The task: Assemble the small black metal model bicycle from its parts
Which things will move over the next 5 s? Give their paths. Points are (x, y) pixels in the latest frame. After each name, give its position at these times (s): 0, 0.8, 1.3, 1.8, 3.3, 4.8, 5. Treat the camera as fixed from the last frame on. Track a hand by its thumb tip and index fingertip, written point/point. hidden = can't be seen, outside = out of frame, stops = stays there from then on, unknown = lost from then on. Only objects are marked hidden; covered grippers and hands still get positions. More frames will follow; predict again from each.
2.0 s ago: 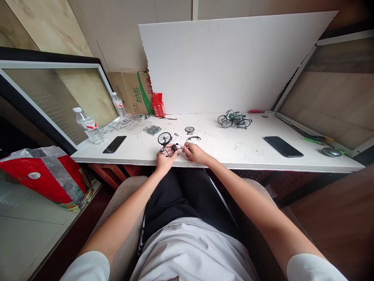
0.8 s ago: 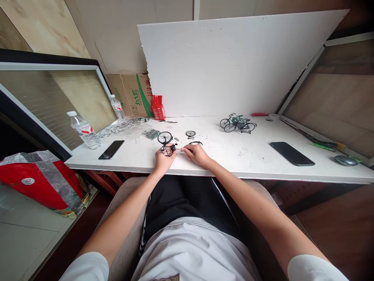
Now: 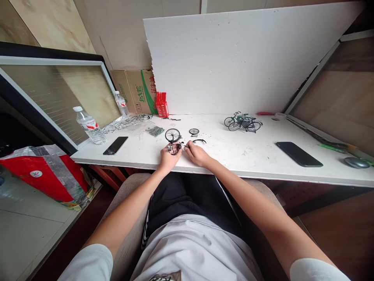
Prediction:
partly assembled black model bicycle: (174, 143) (169, 143) (170, 143) (170, 143) (174, 143) (168, 138) (169, 138)
small red-handled screwdriver: (186, 146) (187, 145) (187, 147) (187, 147) (186, 148) (191, 139) (194, 137)
left hand: (181, 150)/(179, 142) (180, 147)/(176, 142) (180, 149)/(177, 142) (179, 149)/(177, 142) (176, 148)/(176, 145) (172, 143)/(176, 137) (172, 142)/(175, 136)
right hand: (185, 147)/(187, 149) (185, 146)/(184, 147) (185, 147)/(183, 147) (185, 148)/(184, 150) (184, 149)/(184, 151) (188, 140)/(194, 143) (186, 140)/(194, 142)

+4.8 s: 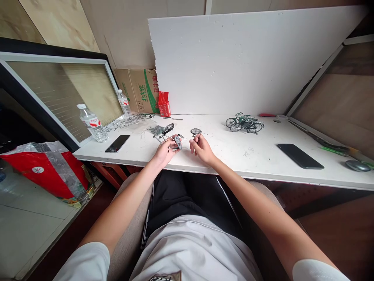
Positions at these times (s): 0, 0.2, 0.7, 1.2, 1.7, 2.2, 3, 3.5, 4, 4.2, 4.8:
right hand: (191, 140)/(196, 143) (188, 139)/(196, 141) (187, 143)/(196, 144) (186, 143)/(195, 143) (186, 145)/(195, 145) (186, 146)/(194, 146) (186, 149)/(195, 144) stops

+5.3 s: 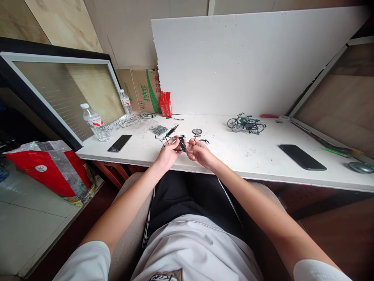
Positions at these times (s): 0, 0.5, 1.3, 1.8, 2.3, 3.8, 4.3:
right hand: (188, 149)/(194, 145) (187, 145)/(196, 143) (190, 142)/(198, 142) (187, 147)/(198, 144) (186, 148)/(197, 150) (191, 152)/(192, 151) (198, 144)/(203, 143)

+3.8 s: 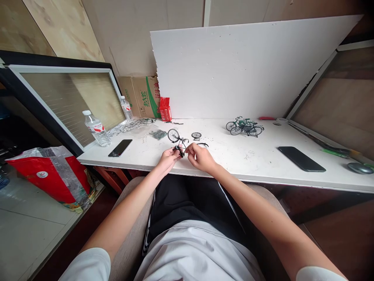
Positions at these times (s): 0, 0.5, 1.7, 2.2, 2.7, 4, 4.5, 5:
partly assembled black model bicycle: (179, 144) (180, 144) (184, 146) stops
small red-handled screwdriver: (194, 152) (201, 144) (199, 145) (199, 146) (202, 144) (198, 146) stops
left hand: (181, 150)/(182, 146) (179, 150)/(180, 144) (181, 153)/(181, 144) (183, 155)/(183, 144) (184, 154)/(184, 145) (184, 156)/(182, 144) stops
right hand: (190, 155)/(191, 154) (196, 147)/(201, 147) (195, 149)/(199, 148) (194, 150)/(199, 149) (197, 146)/(202, 147) (191, 150)/(198, 149) stops

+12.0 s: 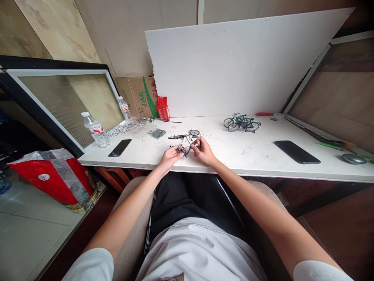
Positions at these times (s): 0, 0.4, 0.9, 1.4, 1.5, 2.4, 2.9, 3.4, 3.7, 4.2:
right hand: (191, 144)/(199, 145) (192, 143)/(199, 144) (192, 143)/(200, 144) (192, 143)/(200, 145) (193, 143)/(200, 145) (187, 151)/(194, 149) (190, 148)/(198, 145) (191, 144)/(200, 141) (190, 145)/(198, 143) (188, 147)/(197, 143)

